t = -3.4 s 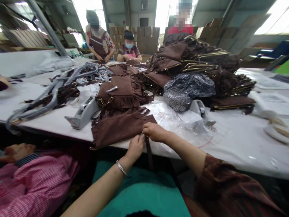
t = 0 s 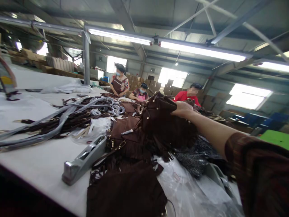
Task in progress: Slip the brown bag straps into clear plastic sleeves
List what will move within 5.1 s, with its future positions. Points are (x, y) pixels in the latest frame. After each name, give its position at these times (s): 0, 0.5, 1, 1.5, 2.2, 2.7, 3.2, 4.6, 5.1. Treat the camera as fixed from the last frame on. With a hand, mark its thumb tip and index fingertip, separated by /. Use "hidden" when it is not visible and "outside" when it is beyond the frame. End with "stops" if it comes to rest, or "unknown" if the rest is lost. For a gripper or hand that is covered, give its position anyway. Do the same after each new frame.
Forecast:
brown fringed bag with wrist strap: hidden hidden hidden (136, 184) (141, 189) (129, 194) (131, 195) (126, 195) (127, 197)
brown fringed bag: (167, 124) (138, 129) (145, 132) stops
right hand: (170, 114)/(175, 108) (153, 130)/(150, 126) (154, 151)/(151, 141) (251, 216)/(244, 207) (245, 200)/(244, 201) outside outside outside outside

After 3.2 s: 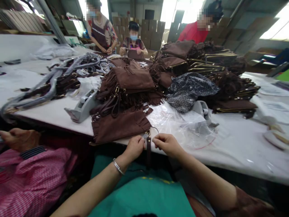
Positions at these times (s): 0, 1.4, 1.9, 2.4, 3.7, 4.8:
brown fringed bag with wrist strap: (121, 125) (119, 126) (119, 127) (119, 126) (117, 129) (118, 104)
left hand: (145, 139)/(145, 146) (142, 141)/(143, 146) (143, 143)/(143, 146) (144, 146)/(144, 148) (142, 146)/(141, 150) (135, 118)/(133, 114)
right hand: (153, 140)/(155, 146) (146, 142)/(145, 145) (146, 144)/(148, 143) (147, 144)/(147, 142) (143, 142)/(142, 146) (146, 142)/(146, 139)

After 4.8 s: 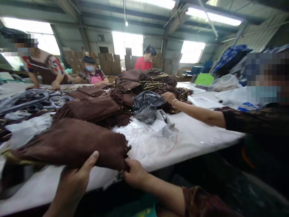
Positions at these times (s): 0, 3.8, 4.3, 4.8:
clear plastic sleeve: hidden hidden (146, 103) (145, 141)
right hand: (123, 171)/(121, 168) (147, 107)/(147, 106) (147, 103)/(146, 104) (142, 134)/(144, 135)

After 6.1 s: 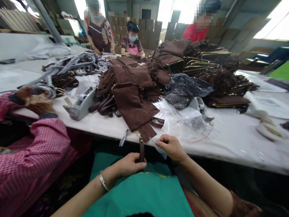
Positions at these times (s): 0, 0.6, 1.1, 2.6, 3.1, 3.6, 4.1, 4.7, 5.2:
clear plastic sleeve: (160, 148) (158, 158) (157, 159) (154, 161) (152, 155) (148, 154) (145, 154) (143, 150) (144, 152)
left hand: (147, 165)/(147, 165) (148, 141)/(148, 143) (146, 138)/(146, 138) (139, 131)/(138, 136) (141, 141)/(141, 144) (138, 144)/(140, 143) (134, 141)/(138, 141) (136, 139)/(138, 140) (137, 141)/(139, 143)
right hand: (155, 142)/(159, 146) (155, 147)/(156, 152) (152, 151)/(156, 154) (149, 149)/(149, 153) (144, 137)/(145, 141) (142, 136)/(143, 140) (141, 138)/(141, 139) (144, 163)/(145, 163) (148, 165)/(148, 163)

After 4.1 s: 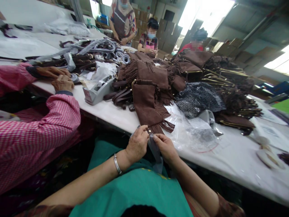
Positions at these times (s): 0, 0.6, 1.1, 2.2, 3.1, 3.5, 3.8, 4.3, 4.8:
clear plastic sleeve: (156, 153) (152, 148) (154, 151) (149, 147) (149, 151) (150, 145) (151, 144) (143, 146) (132, 153)
left hand: (148, 138)/(150, 139) (147, 137)/(148, 138) (148, 139)/(149, 141) (142, 128)/(143, 128) (147, 132)/(148, 141) (148, 125)/(150, 128) (148, 124)/(150, 125) (145, 124)/(146, 124) (144, 128)/(142, 130)
right hand: (154, 137)/(152, 138) (154, 161)/(152, 161) (156, 164)/(155, 162) (148, 148)/(147, 149) (145, 143)/(144, 145) (148, 157)/(146, 157) (149, 161)/(147, 158) (155, 161)/(151, 162) (144, 130)/(140, 128)

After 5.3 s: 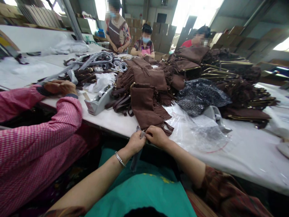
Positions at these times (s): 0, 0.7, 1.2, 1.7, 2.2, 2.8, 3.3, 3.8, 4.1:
clear plastic sleeve: (136, 156) (134, 156) (135, 158) (135, 158) (135, 157) (132, 162) (134, 161) (134, 165) (131, 168)
left hand: (146, 137)/(146, 138) (146, 135)/(146, 138) (146, 136)/(146, 138) (148, 136)/(147, 138) (141, 144)/(142, 150) (142, 146)/(141, 149) (141, 147)/(142, 153) stops
right hand: (147, 134)/(146, 136) (146, 131)/(147, 134) (146, 135)/(145, 133) (145, 137)/(143, 134) (147, 134)/(146, 133) (145, 145)/(141, 144) (142, 144)/(142, 145) (139, 146)/(141, 148) (140, 146)/(141, 147)

